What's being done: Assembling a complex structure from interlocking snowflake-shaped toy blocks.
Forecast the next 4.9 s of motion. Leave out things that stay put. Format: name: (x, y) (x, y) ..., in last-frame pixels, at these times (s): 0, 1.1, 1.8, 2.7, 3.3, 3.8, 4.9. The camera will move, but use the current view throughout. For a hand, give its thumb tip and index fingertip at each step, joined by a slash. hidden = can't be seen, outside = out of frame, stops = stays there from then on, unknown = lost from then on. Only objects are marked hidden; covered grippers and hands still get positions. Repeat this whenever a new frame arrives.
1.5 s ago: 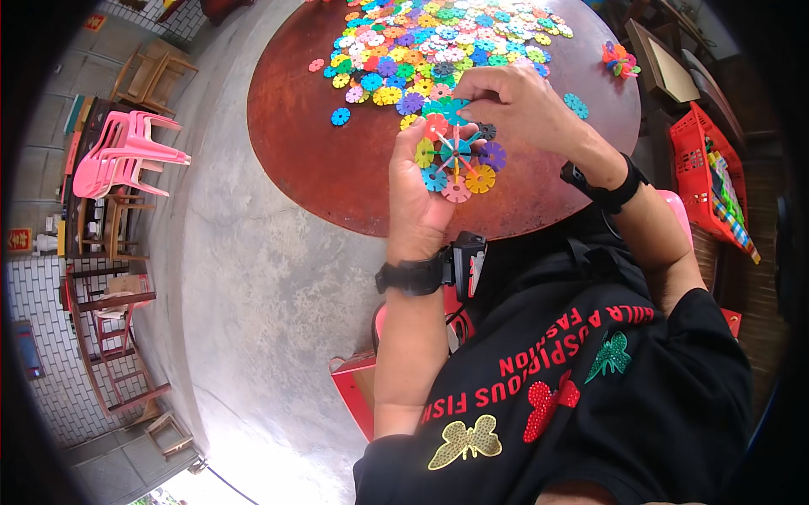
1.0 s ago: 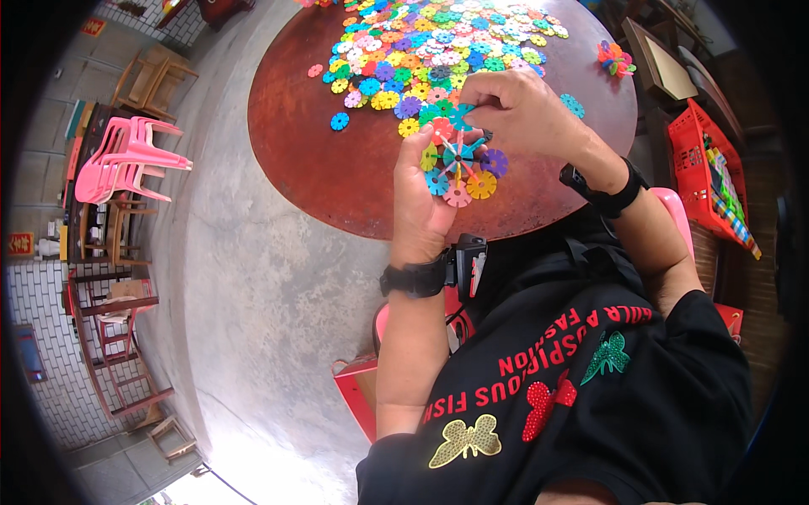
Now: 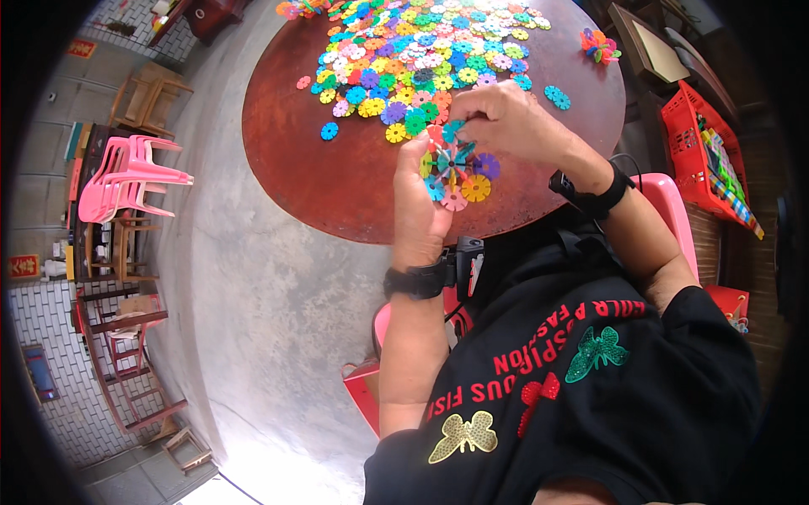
multicolored snowflake block assembly: (455, 165) (419, 155) (420, 145) (446, 151) (445, 153) (442, 150) (449, 148)
teal snowflake disc: (454, 131) hidden hidden (420, 129) stops
lilac snowflake disc: hidden (503, 62) hidden (440, 109) (444, 114) (433, 115) (442, 116)
left hand: (418, 132)/(446, 121) (366, 135)/(401, 119) (372, 129)/(404, 111) (398, 125)/(437, 109) (396, 123)/(438, 110) (414, 131)/(435, 118) (441, 141)/(445, 112)
right hand: (466, 125)/(464, 117) (511, 61)/(506, 56) (481, 72)/(484, 66) (444, 99)/(447, 92) (442, 103)/(441, 91) (432, 105)/(428, 98) (460, 115)/(459, 103)

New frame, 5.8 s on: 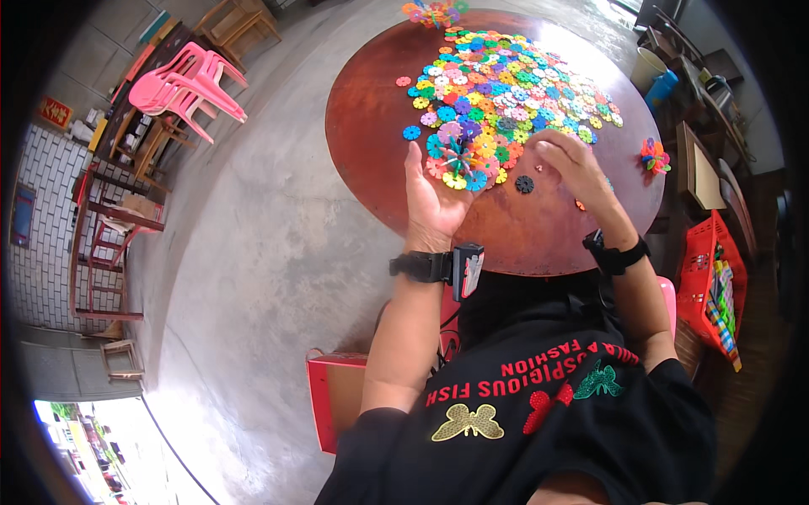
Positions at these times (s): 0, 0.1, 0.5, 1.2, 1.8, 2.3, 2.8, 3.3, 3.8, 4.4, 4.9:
multicolored snowflake block assembly: (460, 157) (471, 160) (513, 189) (504, 203) (505, 183) (484, 159) (528, 200) (516, 207) (514, 205) (508, 183) (526, 201)
teal snowflake disc: (435, 145) (446, 149) (490, 182) (485, 176) (480, 170) (457, 166) (528, 227) (509, 230) (508, 230) (520, 208) (548, 211)
lilac snowflake disc: (449, 131) (461, 136) (500, 163) (497, 159) (495, 156) (461, 145) (511, 215) (497, 223) (497, 222) (499, 207) (535, 223)
left hand: (410, 136)/(457, 124) (430, 136)/(470, 127) (485, 163)/(499, 148) (490, 160)/(501, 167) (461, 139)/(493, 142) (440, 139)/(480, 131) (509, 162)/(525, 162) (502, 165)/(513, 168) (500, 163)/(511, 168) (478, 147)/(507, 147) (506, 174)/(505, 182)
right hand: (539, 142)/(530, 141) (515, 141)/(511, 131) (523, 155)/(526, 152) (513, 164)/(518, 158) (523, 151)/(524, 147) (515, 153)/(508, 150) (537, 163)/(532, 161) (517, 166)/(521, 163) (522, 165)/(524, 161) (532, 144)/(525, 152) (529, 162)/(527, 158)

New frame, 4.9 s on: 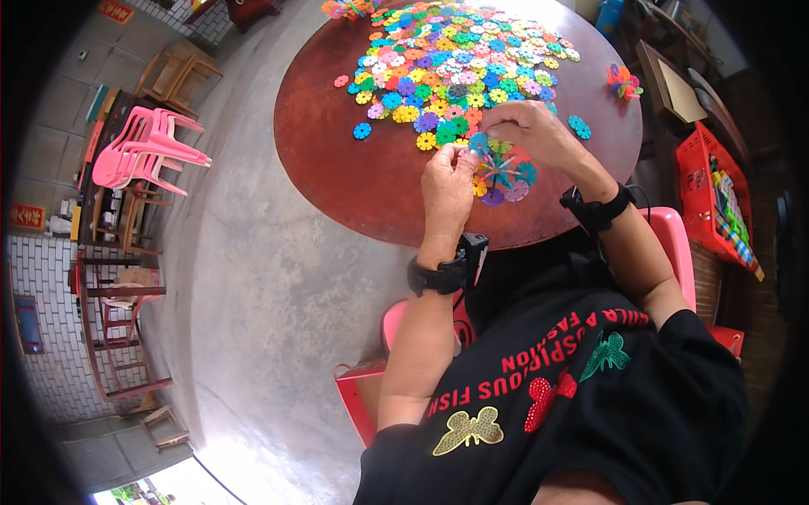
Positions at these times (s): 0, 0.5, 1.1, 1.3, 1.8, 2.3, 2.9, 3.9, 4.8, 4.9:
multicolored snowflake block assembly: (499, 169) (500, 184) (500, 184) (499, 174) (474, 156) (485, 168) (475, 155) (453, 150) (467, 150) (470, 150)
teal snowflake disc: (526, 173) (521, 193) (522, 192) (525, 184) (500, 151) (511, 152) (490, 133) (472, 131) (501, 140) (507, 148)
lilac snowflake disc: (516, 189) (506, 208) (507, 206) (509, 197) (497, 171) (511, 175) (505, 153) (484, 147) (498, 162) (495, 168)
left hand: (470, 146)/(472, 155) (474, 149)/(471, 150) (480, 149)/(470, 161) (460, 132)/(477, 143) (445, 136)/(454, 127) (460, 144)/(464, 139) (407, 127)/(446, 122) (401, 129)/(447, 112) (419, 137)/(457, 123) (416, 132)/(471, 124)
right hand: (492, 128)/(488, 124) (484, 141)/(484, 136) (480, 142)/(482, 135) (485, 131)/(488, 129) (489, 124)/(488, 124) (489, 127)/(487, 125) (490, 126)/(487, 123) (581, 131)/(582, 115) (568, 115)/(562, 114) (567, 121)/(567, 120)

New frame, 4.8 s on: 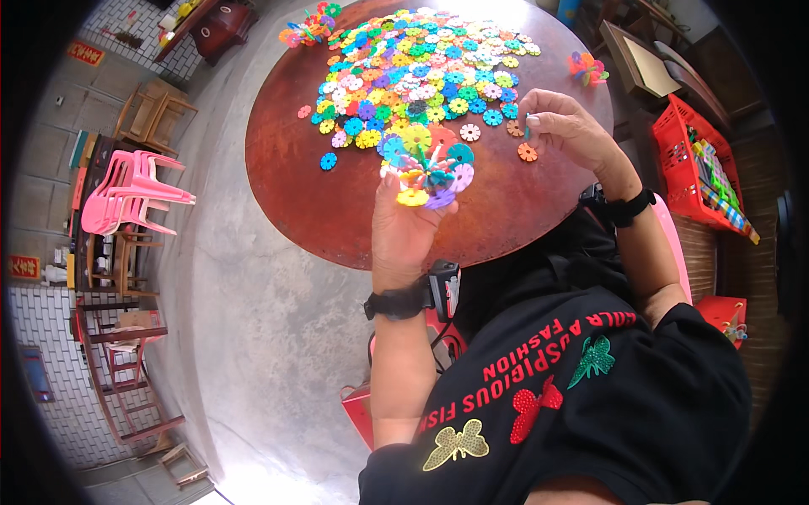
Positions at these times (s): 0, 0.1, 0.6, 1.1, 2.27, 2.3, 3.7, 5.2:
multicolored snowflake block assembly: (427, 169) (429, 169) (431, 174) (430, 169) (432, 177) (433, 178) (417, 152) (384, 159)
teal snowflake disc: (460, 154) (467, 161) (466, 179) (463, 181) (463, 196) (463, 196) (448, 159) (395, 186)
lilac snowflake disc: (460, 177) (457, 183) (449, 200) (443, 198) (441, 208) (441, 209) (434, 175) (374, 185)
teal snowflake disc: (527, 129) (520, 129) (494, 143) (491, 147) (482, 166) (482, 166) (458, 125) (426, 169)
left hand: (376, 164)/(415, 143) (373, 160)/(429, 142) (401, 164)/(425, 151) (405, 165)/(422, 149) (425, 186)/(438, 166) (425, 185)/(438, 166) (389, 150)/(399, 137) (342, 156)/(374, 137)
right hand: (529, 115)/(523, 115) (527, 122)/(527, 121) (503, 141)/(498, 129) (500, 148)/(503, 140) (493, 165)/(497, 154) (492, 164)/(496, 154) (525, 131)/(531, 123) (436, 91)/(432, 94)

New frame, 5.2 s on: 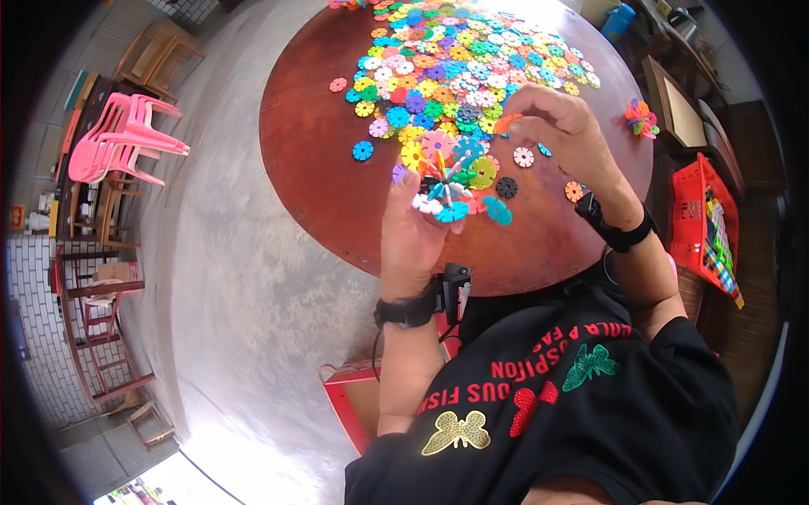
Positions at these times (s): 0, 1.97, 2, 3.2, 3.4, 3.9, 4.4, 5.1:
multicolored snowflake block assembly: (445, 178) (466, 181) (466, 182) (416, 169) (424, 171) (435, 179) (443, 181) (444, 188)
teal snowflake disc: (451, 212) (458, 215) (459, 216) (420, 205) (431, 204) (437, 214) (444, 215) (446, 222)
lilac snowflake disc: (427, 205) (438, 201) (439, 202) (396, 195) (408, 197) (414, 203) (421, 204) (425, 211)
teal snowflake disc: (497, 210) (492, 230) (494, 232) (460, 209) (470, 204) (477, 216) (481, 219) (483, 228)
orange snowflake disc: (507, 125) (513, 161) (512, 163) (444, 141) (453, 135) (467, 144) (477, 147) (478, 155)
black snowflake disc: (507, 188) (507, 188) (507, 188) (507, 188) (504, 186) (502, 173) (495, 177) (490, 187)
left hand: (400, 166)/(433, 147) (408, 159)/(455, 141) (410, 158)/(456, 140) (370, 164)/(397, 139) (386, 170)/(402, 150) (396, 163)/(418, 148) (402, 160)/(430, 143) (415, 168)/(427, 165)
right hand: (518, 118)/(513, 120) (520, 158)/(526, 153) (520, 159)/(526, 153) (522, 170)/(519, 158) (514, 192)/(509, 172) (515, 170)/(511, 160) (509, 173)/(511, 166) (505, 184)/(508, 179)

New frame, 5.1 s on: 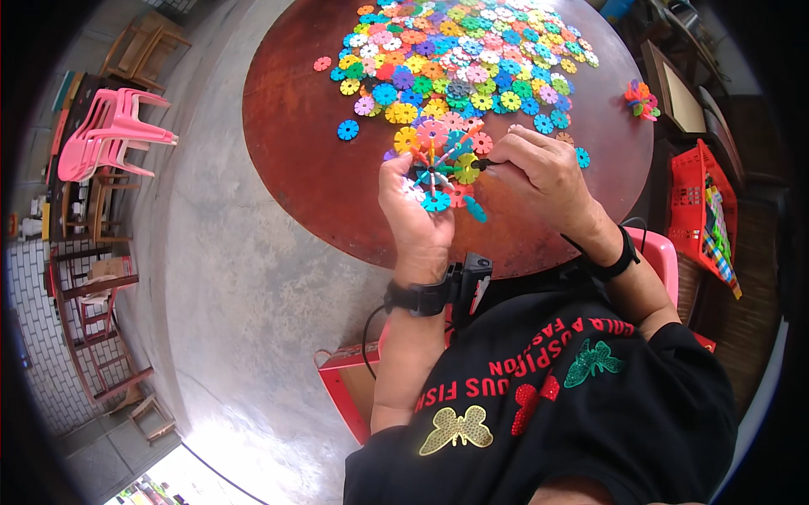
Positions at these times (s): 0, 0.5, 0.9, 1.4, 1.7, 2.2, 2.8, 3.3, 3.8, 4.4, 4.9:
multicolored snowflake block assembly: (432, 167) (432, 166) (463, 166) (457, 154) (453, 156) (405, 158) (425, 155) (439, 155) (436, 153) (440, 156) (444, 164)
teal snowflake disc: (435, 202) (435, 202) (476, 201) (490, 173) (484, 171) (443, 145) (461, 146) (474, 152) (471, 150) (476, 154) (478, 166)
lilac snowflake disc: (412, 191) (410, 191) (452, 199) (470, 187) (469, 188) (436, 174) (455, 172) (466, 175) (464, 173) (468, 177) (470, 188)
teal snowflake disc: (475, 208) (474, 209) (517, 192) (514, 146) (508, 142) (483, 137) (451, 131) hidden hidden hidden (486, 133)
orange snowflake disc: (469, 131) (470, 130) (480, 121) (440, 103) (437, 107) (360, 128) (380, 120) (395, 117) (392, 117) (400, 116) (411, 119)
black snowflake disc: (482, 164) (493, 158) (533, 141) (473, 125) (443, 119) (405, 114) (417, 118) (436, 109) (431, 110) (438, 112) (454, 113)
pale pink snowflake disc: (517, 135) (517, 135) (517, 135) (517, 135) (517, 135) (517, 135) (505, 137) (497, 144) (499, 143) (495, 151) (493, 163)
left hand: (401, 145)/(414, 142) (400, 150)/(417, 139) (387, 133)/(448, 122) (409, 130)/(437, 115) (402, 131)/(433, 115) (344, 148)/(384, 115) (393, 138)/(403, 128) (401, 140)/(416, 120) (396, 138)/(420, 118) (409, 135)/(418, 124) (424, 154)/(427, 131)
right hand: (498, 161)/(501, 157) (490, 163)/(498, 158) (523, 146)/(521, 137) (548, 121)/(537, 104) (548, 121)/(543, 108) (523, 125)/(520, 113) (515, 134)/(517, 129) (508, 141)/(511, 135) (513, 140)/(515, 132) (505, 144)/(508, 141) (501, 162)/(511, 154)

